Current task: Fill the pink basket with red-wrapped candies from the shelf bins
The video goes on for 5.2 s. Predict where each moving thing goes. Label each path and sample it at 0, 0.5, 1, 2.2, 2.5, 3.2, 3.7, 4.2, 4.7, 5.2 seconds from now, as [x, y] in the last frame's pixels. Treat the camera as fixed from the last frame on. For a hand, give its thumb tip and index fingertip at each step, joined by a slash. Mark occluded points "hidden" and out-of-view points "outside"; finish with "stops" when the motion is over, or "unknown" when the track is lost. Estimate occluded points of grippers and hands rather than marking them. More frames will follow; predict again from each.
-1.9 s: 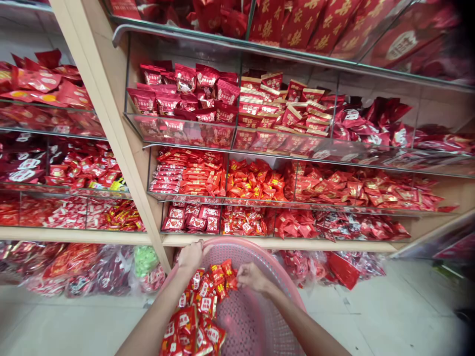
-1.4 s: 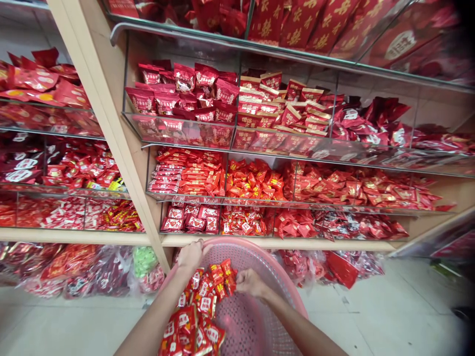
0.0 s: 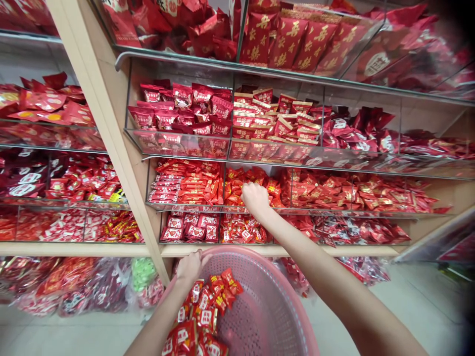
small red-orange wrapped candy: [244, 194] [246, 199] [228, 276] [227, 275] [227, 275] hidden hidden hidden hidden hidden
small red-orange wrapped candy: hidden hidden hidden hidden [254, 180] [229, 276] [227, 278] [227, 278] [227, 278] hidden
small red-orange wrapped candy: hidden hidden hidden hidden hidden hidden hidden [262, 193] [255, 203] [219, 270]
right hand: [248, 192]/[247, 193] [250, 197]/[250, 201] [230, 284]/[230, 287] [242, 188]/[247, 182] [248, 180]/[253, 173] [226, 274]/[226, 263] [226, 249]/[228, 246] [262, 188]/[266, 196] [263, 203]/[263, 210] [224, 265]/[226, 273]

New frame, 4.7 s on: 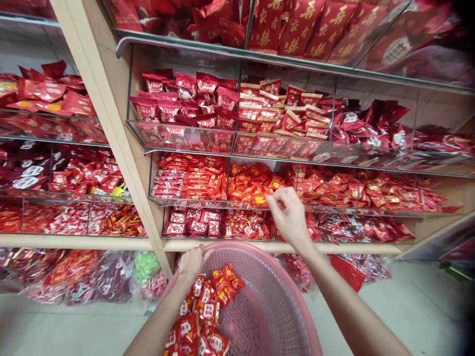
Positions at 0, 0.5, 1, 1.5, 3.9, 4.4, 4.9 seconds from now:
pink plastic basket: [242, 309] [241, 308] [239, 302] [240, 302] [239, 307] [238, 298] [238, 294]
small red-orange wrapped candy: [260, 199] [221, 265] [220, 266] [220, 266] hidden hidden hidden
small red-orange wrapped candy: hidden hidden hidden [270, 193] hidden [235, 268] hidden
right hand: [268, 199]/[267, 206] [227, 259]/[228, 268] [239, 231]/[237, 235] [268, 197]/[270, 192] unknown

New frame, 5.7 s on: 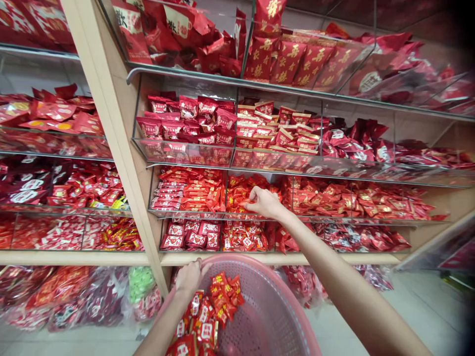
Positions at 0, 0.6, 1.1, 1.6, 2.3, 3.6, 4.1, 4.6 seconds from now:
pink plastic basket: [238, 315] [240, 327] [240, 330] [240, 331] [240, 324] [241, 328] stops
small red-orange wrapped candy: [244, 205] [244, 297] [245, 302] [242, 310] [239, 313] [242, 312] [242, 312] hidden
small red-orange wrapped candy: hidden hidden hidden hidden hidden [274, 191] [242, 293] [238, 287]
right hand: [245, 205]/[253, 200] [245, 296]/[246, 288] [250, 305]/[247, 294] [245, 319]/[240, 309] [243, 319]/[239, 300] [276, 197]/[278, 187] [251, 300]/[244, 290] [246, 310]/[237, 289]

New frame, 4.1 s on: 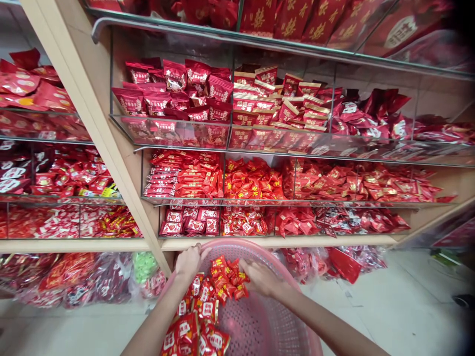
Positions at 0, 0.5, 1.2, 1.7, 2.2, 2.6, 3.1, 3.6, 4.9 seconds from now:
small red-orange wrapped candy: [240, 275] [236, 270] [235, 266] [234, 266] [234, 266] [234, 266] [234, 266] hidden hidden
small red-orange wrapped candy: hidden hidden hidden hidden hidden [263, 185] [259, 208] [233, 262] [231, 264]
right hand: [249, 282]/[242, 272] [244, 290]/[236, 271] [241, 285]/[232, 271] [238, 249]/[237, 246] [265, 191]/[262, 192] [268, 189]/[269, 191] [273, 211]/[269, 212] [241, 258]/[240, 261] [236, 253]/[236, 254]

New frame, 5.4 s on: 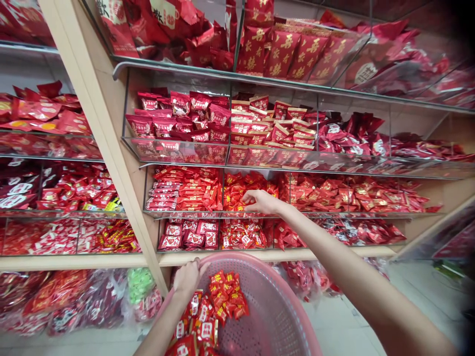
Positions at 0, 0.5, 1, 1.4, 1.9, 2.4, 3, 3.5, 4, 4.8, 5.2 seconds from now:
pink plastic basket: [237, 314] [239, 322] [239, 324] [240, 325] [237, 324] [237, 322] [237, 330] [236, 342] [233, 347] [226, 320] [228, 318]
small red-orange wrapped candy: hidden [240, 207] [238, 207] [241, 238] [245, 287] [245, 291] [241, 300] stops
left hand: [208, 264]/[198, 266] [209, 263]/[198, 265] [209, 263]/[198, 265] [210, 263]/[199, 265] [208, 262]/[198, 266] [208, 262]/[197, 266] [207, 265]/[196, 268] [204, 271]/[193, 274] [199, 277]/[187, 281] [197, 270]/[187, 276] [199, 268]/[189, 274]
right hand: [245, 209]/[244, 202] [240, 211]/[246, 207] [238, 210]/[245, 210] [244, 241]/[242, 237] [248, 289]/[251, 290] [247, 292]/[249, 293] [259, 272]/[256, 267] [269, 278]/[268, 271] [268, 284]/[268, 280] [260, 273]/[260, 269] [263, 273]/[262, 268]

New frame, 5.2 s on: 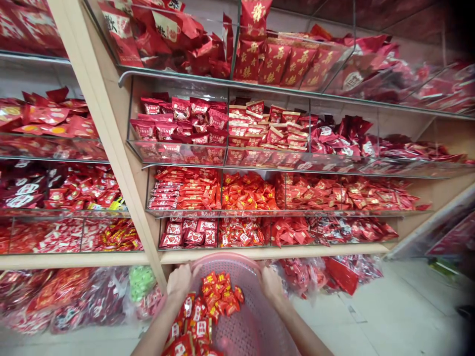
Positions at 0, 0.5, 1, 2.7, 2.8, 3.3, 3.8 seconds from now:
pink plastic basket: [227, 313] [224, 302] [228, 308] [229, 309] [228, 307] [230, 310] [230, 314]
small red-orange wrapped candy: hidden hidden [271, 198] [239, 289] stops
right hand: [260, 270]/[259, 266] [252, 262]/[250, 258] [274, 200]/[272, 197] [236, 263]/[235, 270] [242, 250]/[239, 255] [259, 198]/[264, 194] [259, 197]/[264, 191]

